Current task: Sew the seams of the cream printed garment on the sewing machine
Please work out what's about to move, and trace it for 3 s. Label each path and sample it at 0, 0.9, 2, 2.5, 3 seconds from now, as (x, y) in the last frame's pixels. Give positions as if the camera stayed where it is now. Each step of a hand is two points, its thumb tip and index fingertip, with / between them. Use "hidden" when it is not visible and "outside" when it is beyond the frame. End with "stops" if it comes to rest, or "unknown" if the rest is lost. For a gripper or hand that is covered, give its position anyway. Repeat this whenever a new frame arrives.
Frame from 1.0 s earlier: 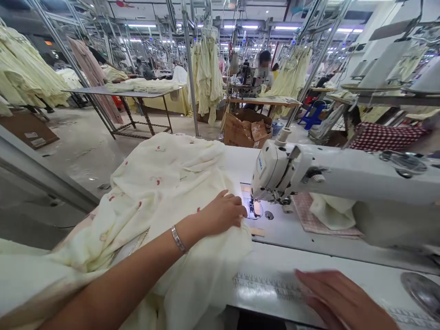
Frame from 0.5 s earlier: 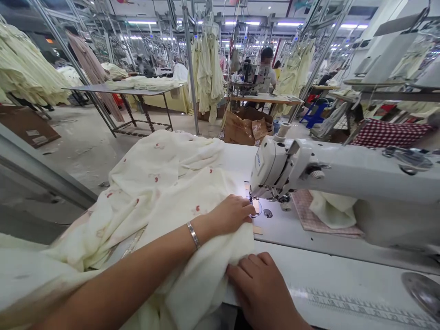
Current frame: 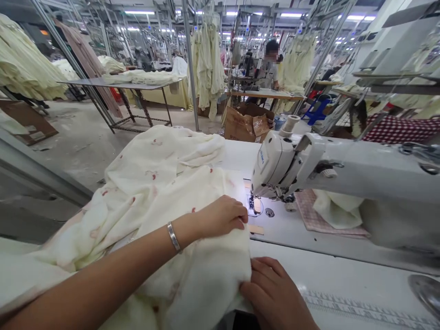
cream printed garment: (168, 215) (177, 209) (186, 208) (172, 202) (147, 218)
left hand: (244, 224)/(245, 223) (252, 228)/(253, 211) (250, 232)/(251, 233) (247, 206)/(243, 204) (221, 219)/(230, 208)
right hand: (255, 282)/(242, 292) (264, 250)/(251, 258) (265, 257)/(254, 257) (259, 223)/(250, 222) (160, 252)/(151, 238)

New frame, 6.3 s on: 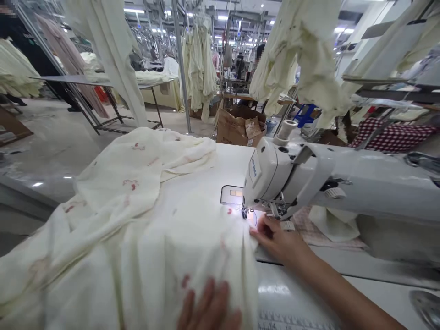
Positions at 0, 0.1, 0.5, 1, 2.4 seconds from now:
cream printed garment: (162, 252) (159, 254) (162, 253) (166, 244) (165, 236)
left hand: (221, 323)/(233, 295) (240, 308)/(252, 302) (240, 248)/(243, 235) (241, 243)/(244, 232) (240, 226)/(240, 209)
right hand: (255, 225)/(264, 232) (264, 221)/(269, 226) (267, 226)/(264, 226) (255, 258)/(249, 232) (259, 234)/(254, 216)

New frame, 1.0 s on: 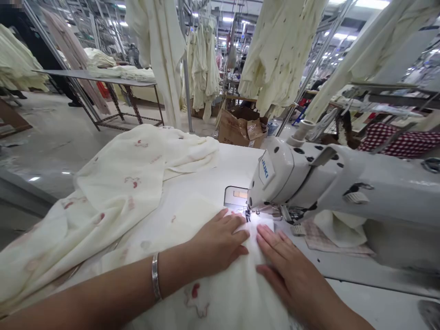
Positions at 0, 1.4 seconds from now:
cream printed garment: (168, 246) (167, 237)
left hand: (246, 246)/(248, 235) (244, 228)/(244, 211)
right hand: (260, 262)/(254, 235) (263, 238)/(258, 219)

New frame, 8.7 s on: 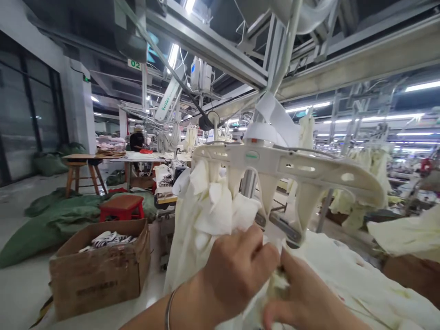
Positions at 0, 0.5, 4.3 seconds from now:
cream printed garment: (230, 266) (279, 298) outside
left hand: (273, 257)/(270, 258) (309, 238)/(306, 249) outside
right hand: (270, 261)/(263, 251) (310, 205)/(310, 187) unknown

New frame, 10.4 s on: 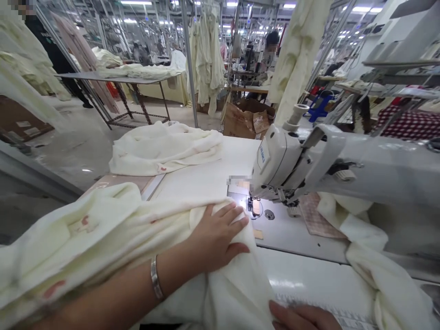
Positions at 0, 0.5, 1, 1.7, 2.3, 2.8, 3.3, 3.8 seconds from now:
cream printed garment: (144, 238) (167, 236) (179, 240) (177, 242) (175, 241) (173, 210) (172, 182) (143, 235)
left hand: (249, 248)/(248, 221) (252, 244)/(251, 224) (250, 255)/(252, 233) (253, 258)/(253, 233) (255, 260)/(252, 234) (241, 216)/(245, 199) (238, 177)/(241, 165) (234, 208)/(232, 204)

